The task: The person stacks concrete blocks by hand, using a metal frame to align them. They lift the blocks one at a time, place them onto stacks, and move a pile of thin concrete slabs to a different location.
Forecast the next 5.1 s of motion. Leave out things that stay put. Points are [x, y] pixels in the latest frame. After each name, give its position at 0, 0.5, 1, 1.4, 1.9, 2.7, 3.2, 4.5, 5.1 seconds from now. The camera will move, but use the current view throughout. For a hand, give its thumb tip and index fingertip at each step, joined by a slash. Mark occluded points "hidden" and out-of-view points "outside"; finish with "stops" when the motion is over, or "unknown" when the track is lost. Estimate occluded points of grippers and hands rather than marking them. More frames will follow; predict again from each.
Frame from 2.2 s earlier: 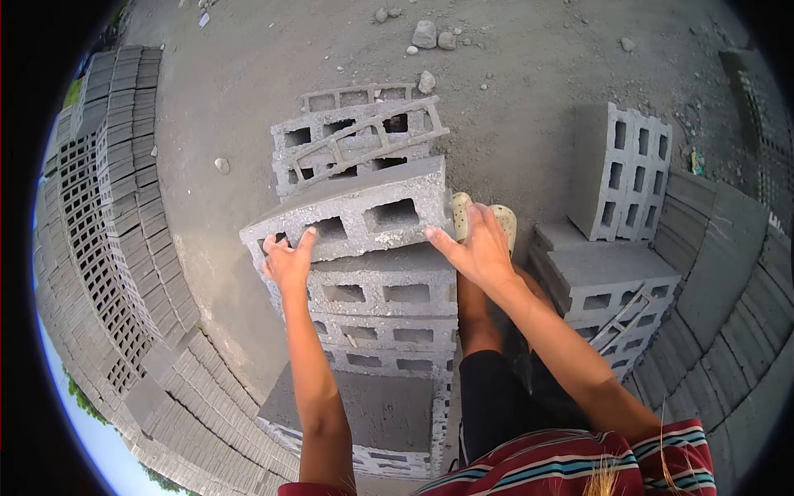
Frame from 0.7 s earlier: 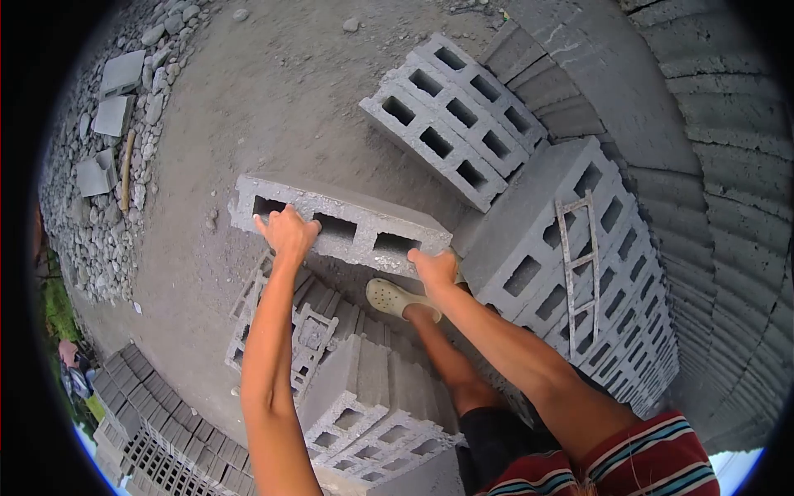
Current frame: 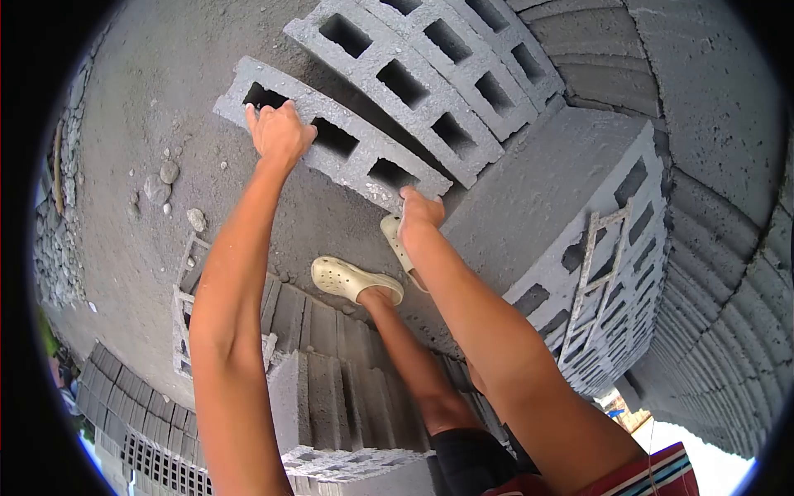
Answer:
gray three-hole concrete block: [333, 136] [318, 143] [331, 138] [343, 143] [353, 138] [358, 137] stops
left hand: [305, 130]/[289, 117] [344, 212]/[307, 213] [407, 267]/[392, 260] [410, 214]/[370, 208] [424, 209]/[374, 193] [421, 207]/[370, 192] [427, 216]/[395, 205] [288, 459]/[277, 472] [281, 457]/[277, 457]
right hand: [404, 185]/[429, 195] [361, 170]/[344, 158] [369, 163]/[356, 155] [388, 164]/[373, 156] [396, 167]/[384, 160] [401, 167]/[376, 156] [402, 166]/[376, 153] [313, 454]/[331, 422] [319, 452]/[332, 427]

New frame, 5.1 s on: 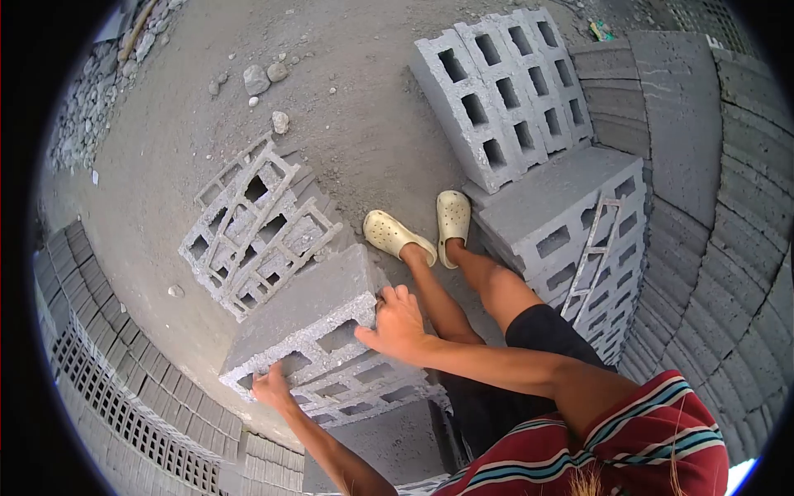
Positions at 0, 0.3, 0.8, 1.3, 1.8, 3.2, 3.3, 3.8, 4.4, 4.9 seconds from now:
gray three-hole concrete block: [304, 325] [322, 303] [396, 152] [426, 133] stops
left hand: [276, 363]/[266, 367] [275, 340]/[258, 351] [388, 135]/[368, 127] [425, 114]/[415, 109] [429, 114]/[420, 92] [237, 256]/[239, 273] [205, 140]/[208, 153] unknown
right hand: [360, 333]/[381, 310] [413, 301]/[428, 294] [448, 212]/[447, 215] [457, 187]/[455, 197] [460, 185]/[457, 197] [588, 268]/[581, 272] [561, 295]/[552, 299] [479, 260]/[469, 263] [331, 232]/[332, 241] [449, 154]/[453, 174]

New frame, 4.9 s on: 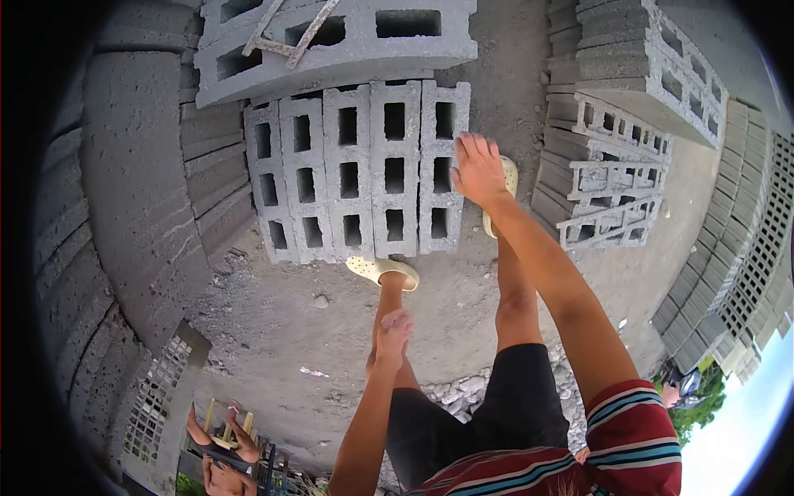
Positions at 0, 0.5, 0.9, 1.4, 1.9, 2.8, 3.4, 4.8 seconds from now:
gray three-hole concrete block: [443, 171] [444, 170] [477, 222] [428, 252] [329, 127] [303, 110] [310, 125] [309, 119]
left hand: [407, 311]/[406, 310] [440, 227]/[447, 234] [473, 289]/[472, 296] [345, 313]/[337, 314] [219, 161]/[211, 167] [237, 124]/[263, 151] [248, 135]/[256, 139] [352, 156]/[357, 167]
right hand: [455, 167]/[461, 144] [446, 156]/[445, 143] [485, 209]/[488, 193] [467, 255]/[500, 238] [357, 130]/[391, 124] [323, 101]/[365, 86] [407, 97]/[412, 100] [447, 102]/[413, 121]

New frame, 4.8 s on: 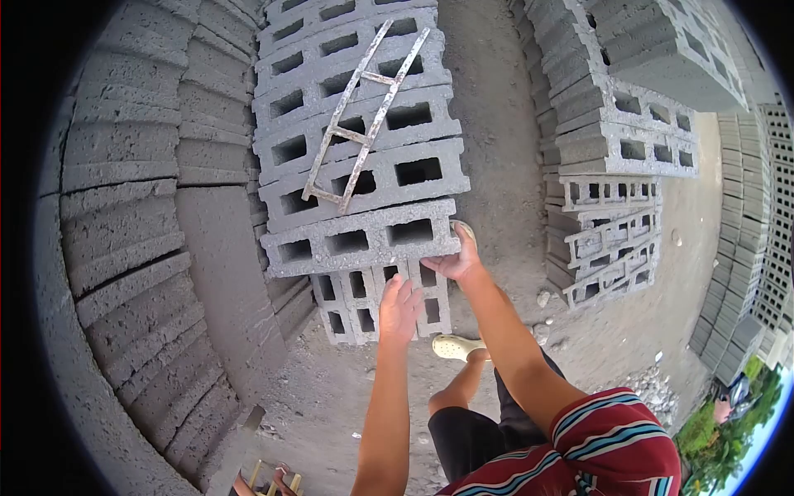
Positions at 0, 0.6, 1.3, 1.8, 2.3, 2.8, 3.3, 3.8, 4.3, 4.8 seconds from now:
left hand: [396, 278]/[398, 278] [413, 234]/[411, 238] [423, 444]/[424, 437] [427, 464]/[424, 453] [508, 463]/[503, 457] [548, 473]/[544, 465] [500, 473]/[497, 465] [389, 445]/[391, 439] [467, 366]/[460, 363] [519, 266]/[514, 270]
right hand: [456, 222]/[435, 235] [450, 213]/[430, 216] [594, 359]/[595, 355] [617, 412]/[619, 408] [664, 395]/[660, 388] [678, 355]/[676, 355] [653, 346]/[653, 341] [631, 410]/[629, 404] [593, 413]/[589, 414] [613, 287]/[611, 291]

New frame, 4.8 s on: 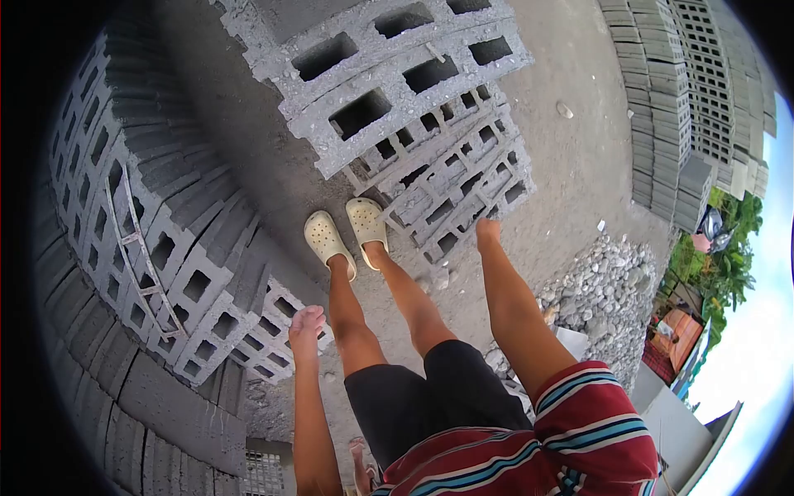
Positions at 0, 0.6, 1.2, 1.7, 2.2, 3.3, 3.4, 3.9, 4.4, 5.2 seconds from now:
pile of thin ladder-like concrete slabs: [453, 180] [464, 219] [436, 182] [429, 169] [410, 149] [438, 204] [448, 214] [462, 269] [209, 406] hidden
left hand: [311, 309]/[315, 309] [404, 253]/[402, 260] [400, 216]/[374, 221] [406, 200]/[388, 200] [372, 184]/[332, 173] [381, 210]/[368, 226] [389, 226]/[377, 239] [378, 322]/[344, 314] outside outside
right hand: [480, 220]/[482, 222] [512, 224]/[505, 226] [475, 186]/[473, 192] [470, 155]/[463, 168] [445, 145]/[461, 151] [472, 187]/[483, 184] [481, 204]/[489, 201] [514, 271]/[528, 263] [204, 413]/[218, 368] unknown

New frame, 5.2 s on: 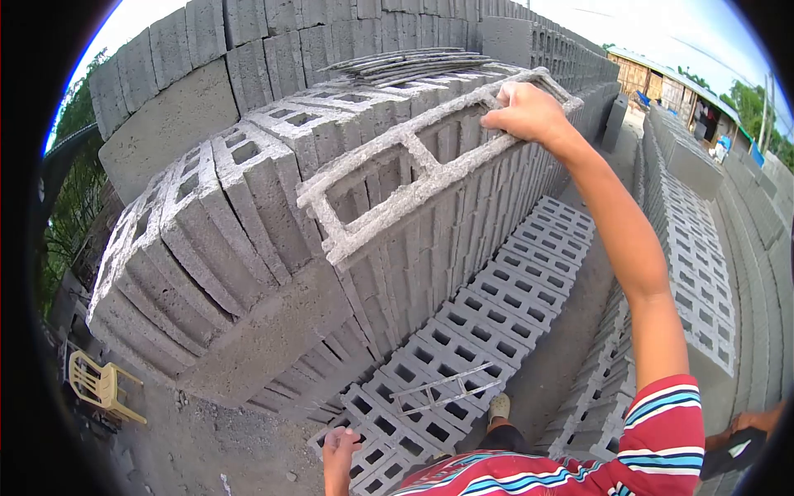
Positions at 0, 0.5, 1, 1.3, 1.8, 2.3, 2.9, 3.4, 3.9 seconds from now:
ladder-shaped metal frame: [447, 388] [447, 388] [447, 388] [447, 388] [447, 388] [447, 388] [453, 389] [455, 392] outside
pile of thin ladder-like concrete slabs: [434, 155] [404, 85] [390, 54] [402, 54] hidden hidden hidden hidden hidden

